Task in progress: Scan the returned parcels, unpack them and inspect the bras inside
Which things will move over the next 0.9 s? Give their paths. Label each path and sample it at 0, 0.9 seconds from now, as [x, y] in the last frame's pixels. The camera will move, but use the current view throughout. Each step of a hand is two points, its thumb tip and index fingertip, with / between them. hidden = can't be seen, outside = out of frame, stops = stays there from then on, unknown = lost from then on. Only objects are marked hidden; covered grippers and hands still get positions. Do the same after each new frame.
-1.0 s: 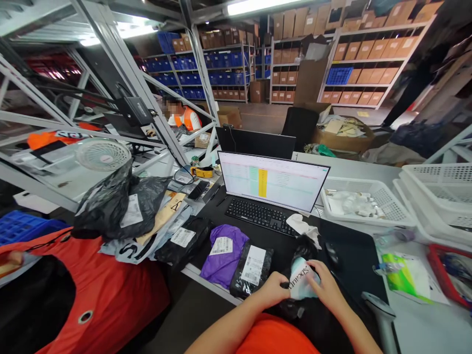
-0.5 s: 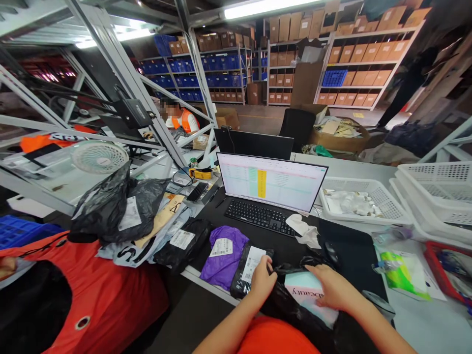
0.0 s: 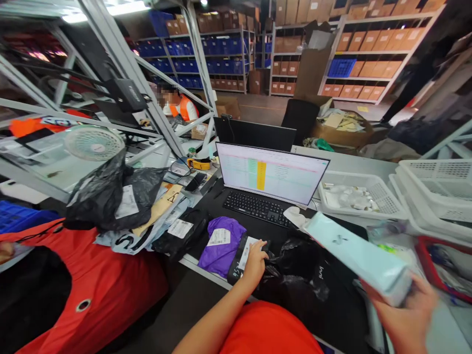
pale blue product box: [358, 258] [288, 257]
black plastic mailer bag: [295, 275] [266, 237]
gray handheld barcode scanner: [373, 317] [374, 301]
left hand: [265, 258]/[270, 261] [281, 257]/[273, 248]
right hand: [364, 282]/[392, 268] [361, 301]/[364, 303]

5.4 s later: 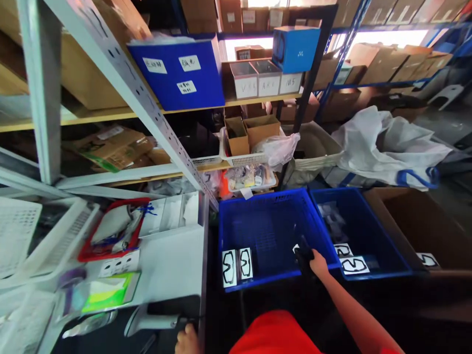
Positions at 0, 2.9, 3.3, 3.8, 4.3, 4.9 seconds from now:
left hand: [192, 339]/[194, 331] outside outside outside outside outside
right hand: [312, 262]/[306, 252] [257, 304]/[258, 301] outside outside outside outside

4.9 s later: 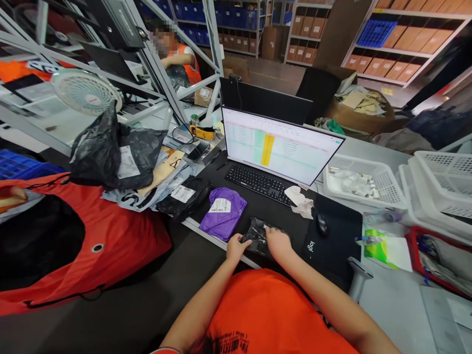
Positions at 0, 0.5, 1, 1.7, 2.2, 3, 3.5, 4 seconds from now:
black plastic mailer bag: [258, 238] [269, 241] [260, 244] [260, 241] [272, 242] [270, 241] [279, 244] [271, 242]
pale blue product box: hidden hidden hidden [263, 236] [273, 242] [269, 246] [261, 248] [306, 232]
thin black knife: [266, 228] [313, 259] [318, 264] stops
left hand: [249, 241]/[245, 240] [262, 240]/[262, 235] [258, 244]/[260, 247] [264, 252]/[264, 248] [270, 267]/[260, 267] [255, 233]/[259, 234] [262, 236]/[258, 240] [256, 232]/[259, 232]
right hand: [266, 244]/[268, 236] [319, 261]/[315, 253] [267, 240]/[259, 241] [275, 239]/[275, 226] [300, 224]/[295, 222] [287, 242]/[281, 235] [266, 249]/[257, 238] [315, 244]/[326, 230]

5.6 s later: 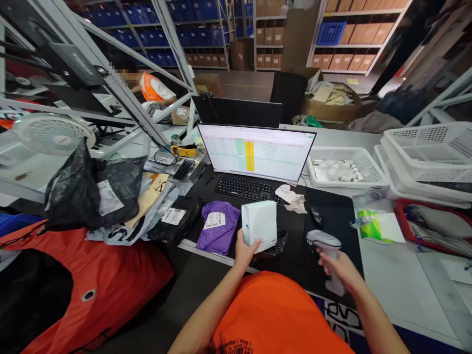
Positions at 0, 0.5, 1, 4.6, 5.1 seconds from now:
pale blue product box: [259, 225] [261, 227] [252, 236] hidden hidden
gray handheld barcode scanner: [329, 256] [324, 258] hidden [360, 269] [360, 269]
left hand: [258, 239]/[248, 228] [259, 240]/[248, 229] [251, 246]/[242, 241] [189, 282]/[190, 282] [217, 243]/[205, 241]

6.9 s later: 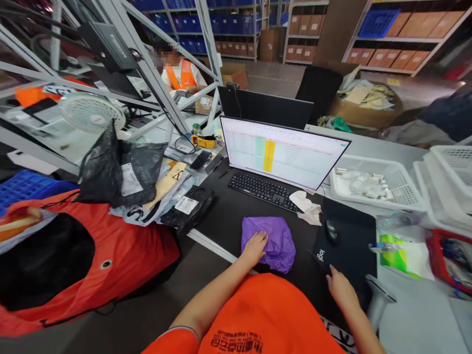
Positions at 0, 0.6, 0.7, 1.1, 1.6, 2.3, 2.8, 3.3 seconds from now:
purple plastic mailer bag: [268, 243] [267, 247] [265, 247] [270, 251] [286, 253] [281, 268] [306, 262] [306, 262]
cream product box: hidden [263, 239] [260, 240] [268, 241] [279, 245] [279, 245] [257, 227] [279, 250]
gray handheld barcode scanner: [378, 300] [378, 300] [378, 300] [378, 300] [378, 300] [378, 300] [378, 300] [370, 291]
left hand: [264, 252]/[269, 239] [257, 265]/[254, 265] [252, 267]/[249, 267] [250, 252]/[246, 259] [273, 250]/[273, 239] [260, 250]/[259, 243] [239, 234]/[239, 235] [268, 253]/[269, 256]
right hand: [329, 273]/[323, 264] [274, 227]/[271, 221] [273, 226]/[272, 222] [285, 225]/[287, 225] [293, 242]/[293, 238] [308, 248]/[304, 243] unknown

